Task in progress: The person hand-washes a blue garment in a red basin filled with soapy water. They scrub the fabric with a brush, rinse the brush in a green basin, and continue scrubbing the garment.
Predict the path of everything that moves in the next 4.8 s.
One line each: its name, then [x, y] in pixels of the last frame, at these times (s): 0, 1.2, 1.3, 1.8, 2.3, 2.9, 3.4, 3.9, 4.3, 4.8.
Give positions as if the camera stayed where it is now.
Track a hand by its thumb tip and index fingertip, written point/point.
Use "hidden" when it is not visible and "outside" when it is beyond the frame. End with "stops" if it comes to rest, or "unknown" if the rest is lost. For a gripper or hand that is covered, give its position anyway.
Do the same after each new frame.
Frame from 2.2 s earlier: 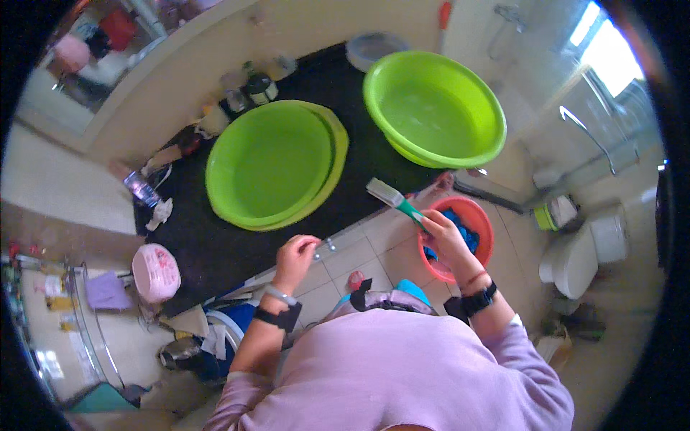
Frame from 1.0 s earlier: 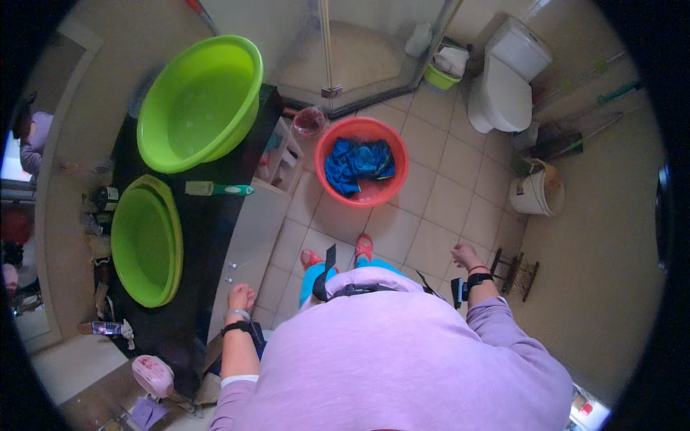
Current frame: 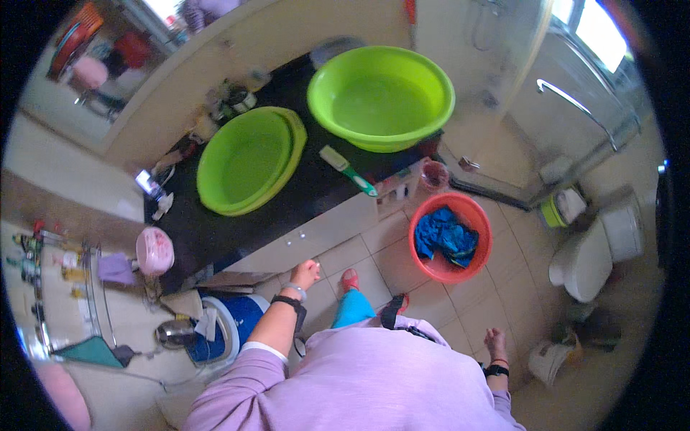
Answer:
pink detergent box lid: [151, 252] [151, 252] [151, 252] [151, 252] [153, 252] [133, 262] [135, 251] stops
small red detergent pod: hidden hidden hidden hidden hidden hidden hidden hidden [154, 252] [139, 248]
left hand: [317, 264]/[317, 272] [233, 331]/[248, 335] [233, 335]/[247, 340] [181, 291]/[171, 293] [167, 257]/[144, 248] [128, 268]/[115, 266] [150, 255]/[150, 251] [154, 251]/[156, 254] [152, 253]/[152, 253] [133, 249]/[134, 245]
right hand: [488, 328]/[485, 332] [442, 251]/[444, 263] [435, 251]/[437, 259] [425, 259]/[430, 260] [422, 256]/[423, 251] [395, 264]/[396, 265] [394, 262]/[397, 261] [398, 278]/[401, 275] stops

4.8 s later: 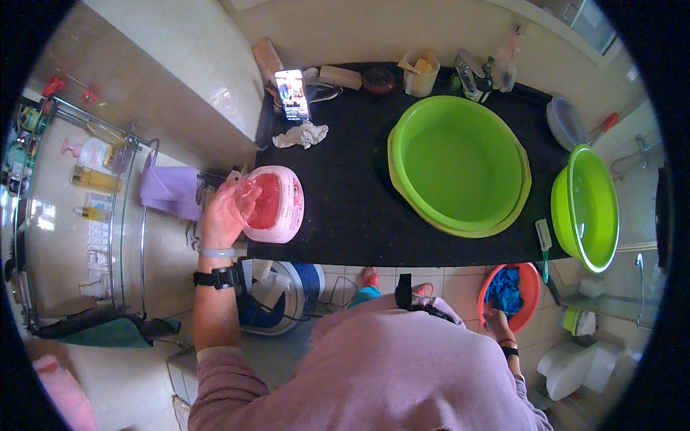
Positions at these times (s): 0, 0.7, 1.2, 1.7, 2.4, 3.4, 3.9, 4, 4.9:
pink detergent box lid: [232, 185] [232, 203] [266, 198] [266, 198] [266, 198] hidden hidden hidden hidden
small red detergent pod: [247, 191] [223, 252] [221, 234] [335, 249] [438, 310] [519, 309] hidden hidden hidden
left hand: [234, 188]/[237, 181] [220, 239]/[223, 237] [218, 228]/[222, 225] [340, 250]/[343, 247] [438, 314]/[438, 309] [521, 313]/[518, 311] [488, 302]/[482, 299] [484, 297]/[478, 294] [478, 291]/[471, 288]
right hand: [480, 322]/[481, 320] [483, 318]/[483, 313] [479, 315]/[481, 317] [467, 319]/[468, 320] [492, 373]/[493, 374] [527, 331]/[530, 326] [488, 317]/[485, 318] [489, 314]/[486, 315] [481, 310]/[481, 312]

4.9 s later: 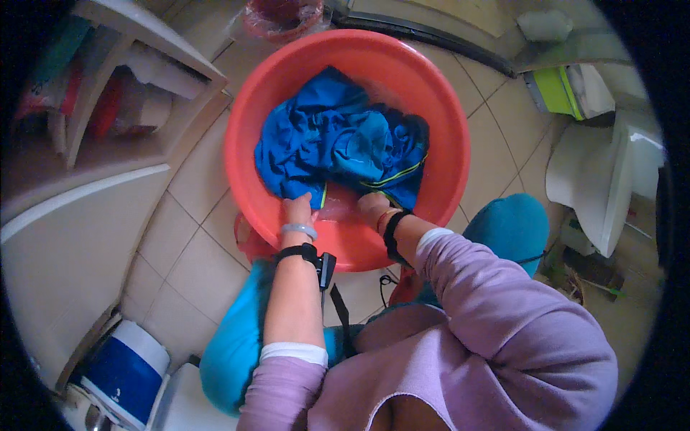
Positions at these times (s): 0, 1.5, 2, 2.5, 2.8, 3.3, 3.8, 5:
right hand: [352, 213]/[358, 211] [340, 219]/[342, 217] [343, 217]/[345, 218] [345, 217]/[346, 217] [348, 219]/[347, 218] [352, 213]/[354, 213] [349, 209]/[353, 212] [358, 206]/[360, 207]

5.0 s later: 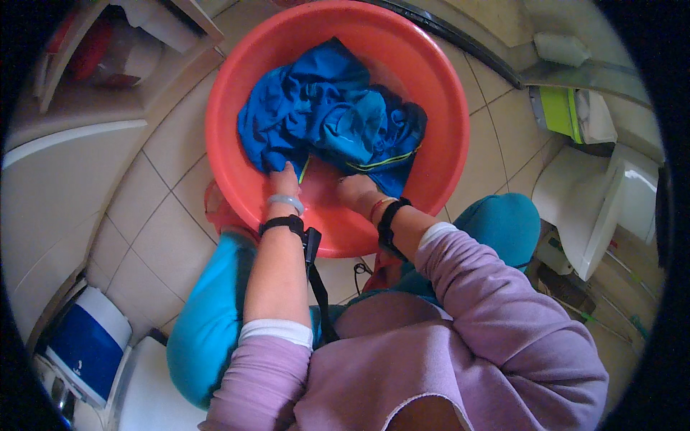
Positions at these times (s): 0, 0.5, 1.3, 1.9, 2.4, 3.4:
right hand: [346, 191]/[347, 192] [343, 190]/[346, 187] [325, 191]/[329, 188] [332, 194]/[335, 194] [309, 182]/[312, 177] [311, 145]/[311, 144]

